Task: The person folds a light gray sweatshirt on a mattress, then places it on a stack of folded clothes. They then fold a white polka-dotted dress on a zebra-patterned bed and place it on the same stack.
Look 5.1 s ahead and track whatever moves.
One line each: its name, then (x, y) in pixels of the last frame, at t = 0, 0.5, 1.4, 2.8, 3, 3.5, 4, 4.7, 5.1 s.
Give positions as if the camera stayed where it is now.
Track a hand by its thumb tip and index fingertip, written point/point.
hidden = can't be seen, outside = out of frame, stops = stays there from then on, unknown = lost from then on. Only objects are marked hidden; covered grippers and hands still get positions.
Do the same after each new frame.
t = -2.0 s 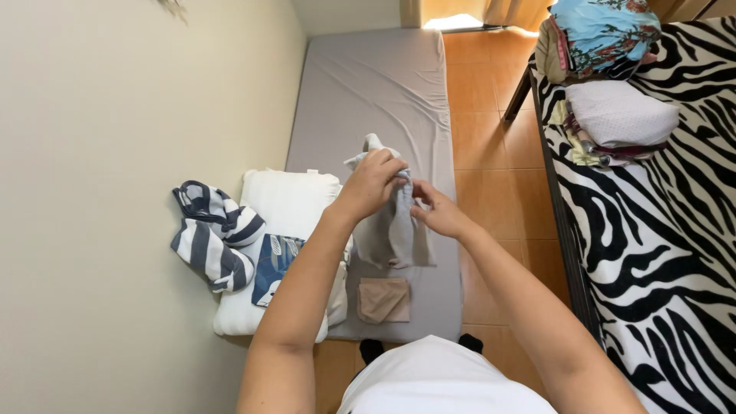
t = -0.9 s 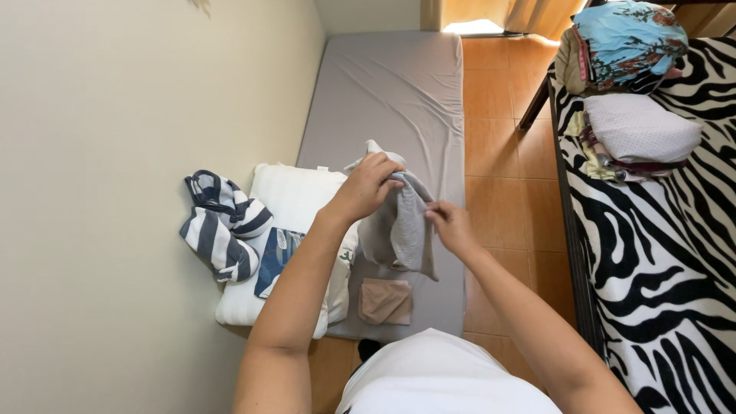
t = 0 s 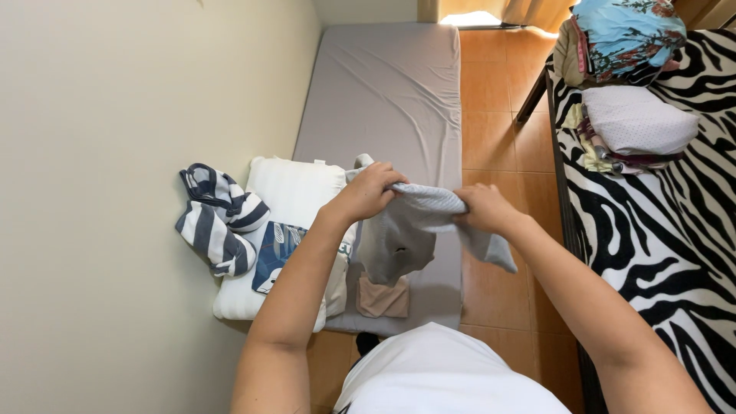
light gray sweatshirt: (414, 224) (393, 227) (423, 230) (415, 221) (412, 229) (417, 211) (415, 228) (427, 220) (442, 227)
left hand: (394, 193)/(406, 184) (385, 197)/(395, 185) (405, 197)/(400, 187) (413, 189)/(400, 183) (407, 193)/(397, 185) (408, 190)/(405, 181) (419, 204)/(418, 198) (388, 221)/(382, 214) (393, 212)/(399, 217)
right hand: (455, 215)/(455, 200) (401, 241)/(408, 237) (453, 209)/(461, 202) (450, 202)/(440, 199) (444, 206)/(444, 203) (472, 191)/(472, 190) (466, 179)/(435, 183) (448, 189)/(446, 167) (463, 186)/(463, 182)

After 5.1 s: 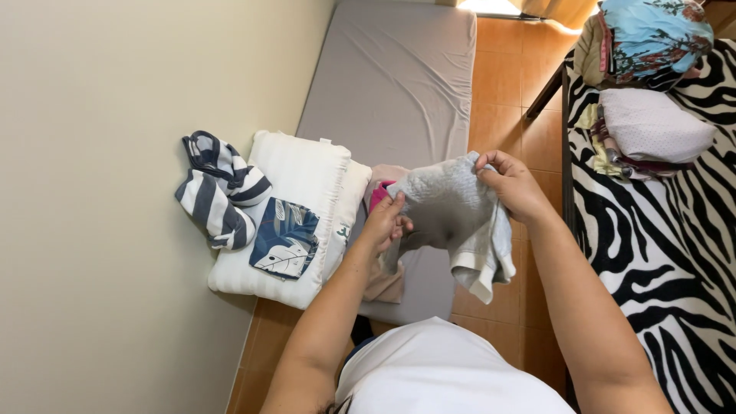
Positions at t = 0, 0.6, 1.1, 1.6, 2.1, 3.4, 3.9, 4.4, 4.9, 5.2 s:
light gray sweatshirt: (451, 213) (463, 219) (451, 203) (478, 225) (483, 226) (484, 178) (464, 172) (482, 206) (486, 189) (487, 198)
left hand: (401, 194)/(406, 199) (421, 205)/(421, 195) (415, 202)/(419, 192) (427, 195)/(422, 200) (432, 199)/(418, 173) (452, 199)/(451, 158) (438, 158)/(438, 145) (492, 186)/(503, 157) (506, 199)/(517, 171) (502, 194)/(511, 172)
right hand: (478, 172)/(478, 168) (491, 179)/(491, 179) (493, 201)/(494, 202) (514, 185)/(522, 181) (513, 180)/(504, 174) (518, 145)/(508, 143) (519, 151)/(500, 147) (518, 179)/(501, 178) (515, 180)/(502, 180) (523, 179)/(505, 180)

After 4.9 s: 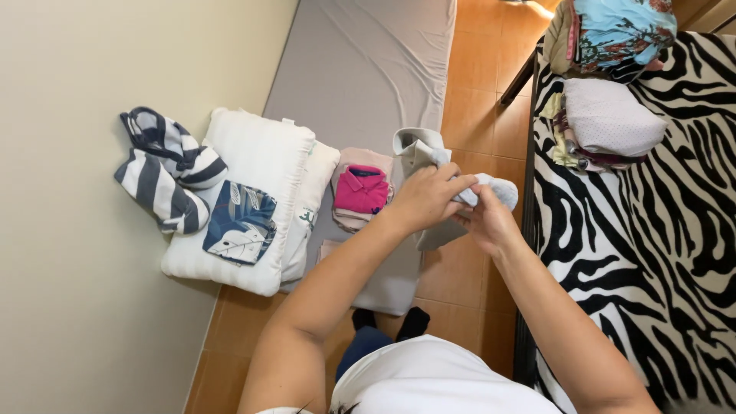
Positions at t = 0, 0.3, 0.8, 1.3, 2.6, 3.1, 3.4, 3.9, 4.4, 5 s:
light gray sweatshirt: (446, 193) (446, 203) (442, 145) (463, 64) outside outside outside outside outside outside
left hand: (462, 206)/(474, 178) (459, 201)/(468, 179) (456, 117)/(467, 94) (472, 32)/(477, 4) outside outside outside outside outside outside
right hand: (477, 185)/(465, 184) (485, 185)/(467, 184) (458, 163)/(481, 121) (489, 80)/(497, 67) outside outside outside outside outside (325, 0)/(321, 15)

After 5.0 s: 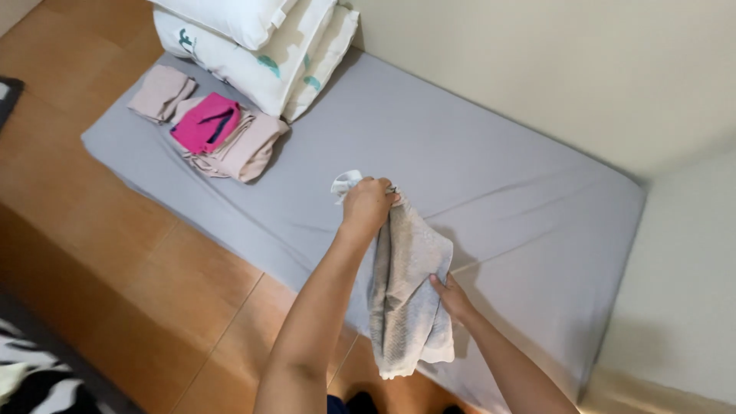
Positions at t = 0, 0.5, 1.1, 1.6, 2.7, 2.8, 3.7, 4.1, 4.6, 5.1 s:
light gray sweatshirt: (407, 282) (404, 176) (389, 192) (383, 195) (378, 194) (379, 193) (384, 180) (380, 170) (384, 185) (383, 182)
left hand: (398, 193)/(389, 188) (387, 91)/(384, 83) (379, 234)/(368, 230) (375, 254)/(361, 245) (377, 232)/(360, 212) (378, 232)/(374, 210) (380, 249)/(379, 241) (375, 215)/(371, 216) (376, 236)/(379, 222) (382, 234)/(375, 229)
right hand: (432, 274)/(428, 269) (432, 164)/(442, 159) (417, 225)/(418, 227) (417, 253)/(417, 233) (389, 226)/(386, 209) (387, 211)/(384, 190) (392, 231)/(383, 217) (387, 213)/(390, 213) (394, 225)/(394, 223) (395, 236)/(386, 210)

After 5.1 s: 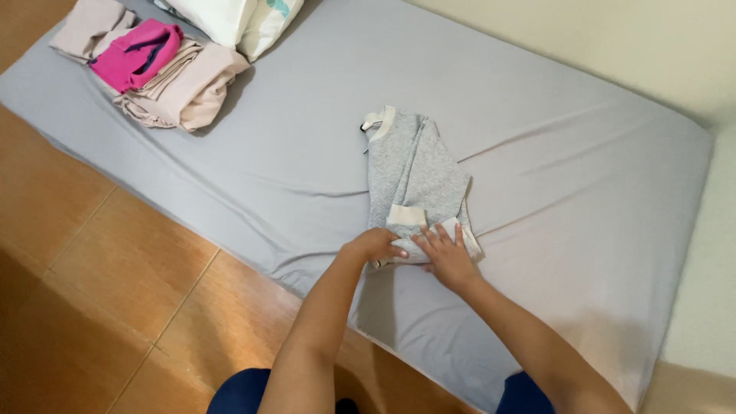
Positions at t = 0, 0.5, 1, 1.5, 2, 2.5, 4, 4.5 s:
light gray sweatshirt: (416, 190) (417, 193) (420, 200) (417, 216) (416, 213) (410, 220) outside outside
left hand: (405, 258)/(398, 248) (420, 251)/(415, 238) (401, 261)/(409, 224) (394, 264)/(405, 242) (431, 275)/(420, 225) (415, 256)/(399, 213) outside/(352, 380) outside
right hand: (421, 267)/(413, 231) (423, 252)/(423, 231) (425, 254)/(420, 237) (439, 270)/(425, 236) (440, 244)/(443, 213) (420, 240)/(413, 214) (367, 408)/(373, 366) outside

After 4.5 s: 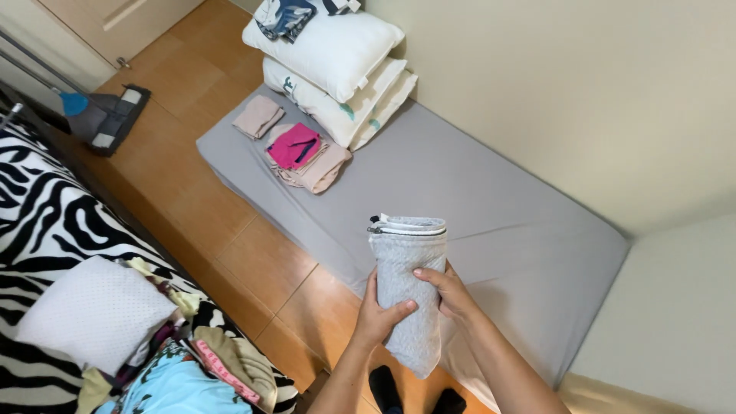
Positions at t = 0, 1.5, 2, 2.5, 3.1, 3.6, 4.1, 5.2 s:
light gray sweatshirt: (409, 287) (308, 147) (318, 86) (332, 53) (316, 60) (322, 44) (326, 64) (341, 62)
left hand: (412, 303)/(388, 264) (286, 116)/(296, 106) (303, 55)/(318, 63) (324, 20)/(338, 34) (316, 35)/(329, 45) (322, 18)/(339, 33) (302, 50)/(321, 66) (332, 49)/(349, 67)
right hand: (418, 273)/(415, 253) (328, 115)/(321, 118) (330, 56)/(330, 64) (358, 20)/(362, 32) (318, 57)/(346, 76) (309, 38)/(339, 59) (315, 56)/(329, 81) (322, 39)/(332, 68)

